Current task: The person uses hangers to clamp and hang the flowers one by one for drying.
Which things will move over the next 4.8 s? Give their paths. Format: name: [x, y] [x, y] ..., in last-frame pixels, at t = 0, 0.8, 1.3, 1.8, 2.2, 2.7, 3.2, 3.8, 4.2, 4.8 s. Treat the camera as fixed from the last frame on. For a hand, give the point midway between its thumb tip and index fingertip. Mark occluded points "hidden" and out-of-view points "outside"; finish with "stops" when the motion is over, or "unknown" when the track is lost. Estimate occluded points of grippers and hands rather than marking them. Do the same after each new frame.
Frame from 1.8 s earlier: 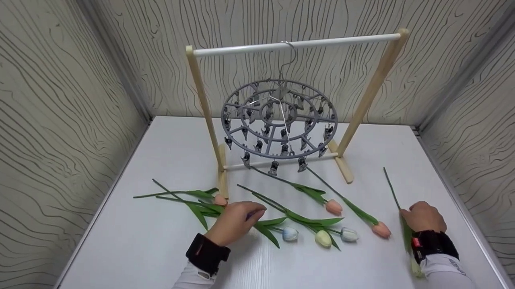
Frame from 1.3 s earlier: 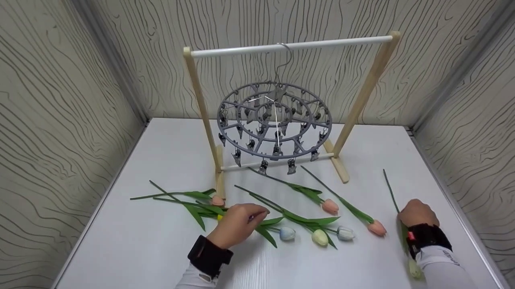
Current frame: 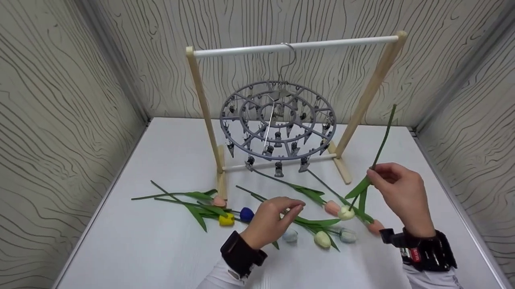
cream tulip with green stem: [373, 169] [323, 193] [323, 190] [315, 186] [311, 180] [307, 176] [303, 173] [293, 173] stops
left hand: [310, 213] [328, 212] [322, 212] [317, 203] [314, 198] [312, 196] [308, 193] [298, 190] stops
right hand: [374, 179] [326, 205] [329, 195] [338, 180] [336, 149] [327, 158] [321, 170] [313, 182] [316, 171] [317, 169]

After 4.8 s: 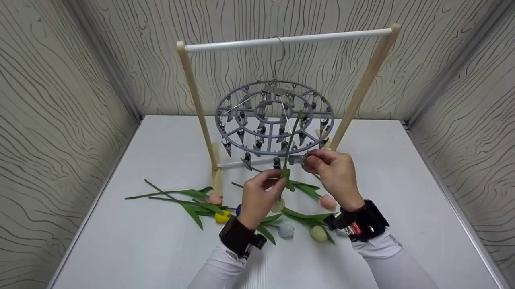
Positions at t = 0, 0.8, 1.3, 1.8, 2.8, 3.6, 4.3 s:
cream tulip with green stem: [285, 166] [287, 164] [284, 164] [283, 164] [281, 168] [235, 157] [235, 157]
left hand: [291, 183] [294, 183] [293, 183] [293, 181] [291, 183] [266, 201] [265, 217]
right hand: [312, 164] [307, 167] [303, 167] [301, 167] [316, 166] [349, 186] [357, 210]

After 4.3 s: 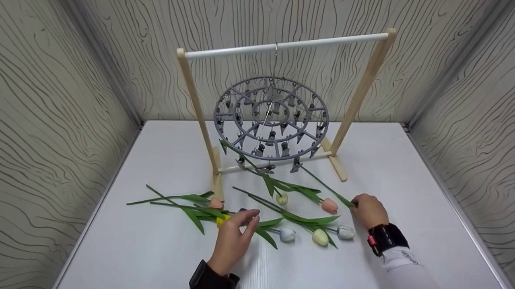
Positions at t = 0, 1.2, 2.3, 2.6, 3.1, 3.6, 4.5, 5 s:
pink tulip with green stem: [336, 194] [361, 180] [301, 215] [289, 214] [277, 208] [276, 193] [271, 180] [273, 179]
left hand: [266, 221] [279, 223] [291, 210] [291, 214] [280, 210] [274, 192] [269, 178] [273, 178]
right hand: [358, 214] [367, 212] [317, 239] [311, 244] [311, 222] [303, 172] [293, 175] [302, 170]

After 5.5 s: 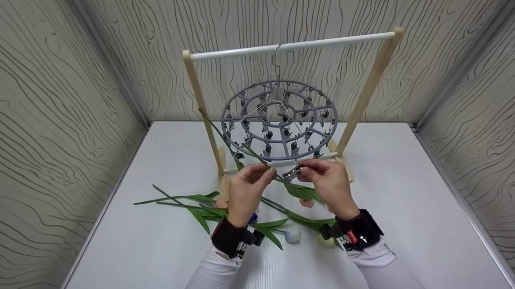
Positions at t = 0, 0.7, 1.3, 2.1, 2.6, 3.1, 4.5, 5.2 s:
pink tulip with green stem: [280, 178] [282, 179] [284, 176] [281, 172] [284, 172] [294, 167] stops
left hand: [280, 176] [283, 175] [286, 175] [281, 175] [279, 175] [270, 186] [279, 228] [279, 228]
right hand: [306, 174] [304, 175] [304, 175] [322, 188] [325, 192] [332, 199] [325, 204] [344, 206]

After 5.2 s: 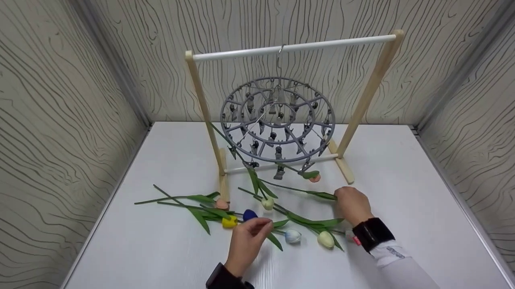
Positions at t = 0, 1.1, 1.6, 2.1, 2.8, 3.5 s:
pink tulip with green stem: [307, 192] [322, 214] [297, 219] [251, 215] [241, 195] [270, 154]
left hand: [280, 229] [295, 224] [297, 226] [276, 217] [266, 198] [273, 185]
right hand: [344, 209] [345, 247] [324, 256] [317, 209] [300, 173] [303, 179]

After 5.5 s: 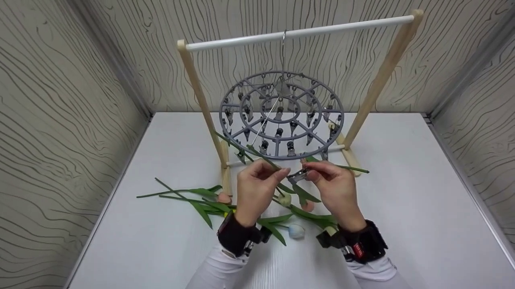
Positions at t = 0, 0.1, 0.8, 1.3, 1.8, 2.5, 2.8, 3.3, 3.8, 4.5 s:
pink tulip with green stem: [288, 179] [289, 179] [286, 179] [280, 177] [280, 173] [274, 173] [278, 172] [261, 176] stops
left hand: [291, 180] [292, 180] [291, 176] [286, 174] [283, 171] [283, 171] [278, 169] [262, 177] [260, 211] [269, 225]
right hand: [311, 175] [311, 174] [307, 177] [309, 183] [323, 195] [328, 203] [329, 205] [327, 220] [326, 227] [327, 233]

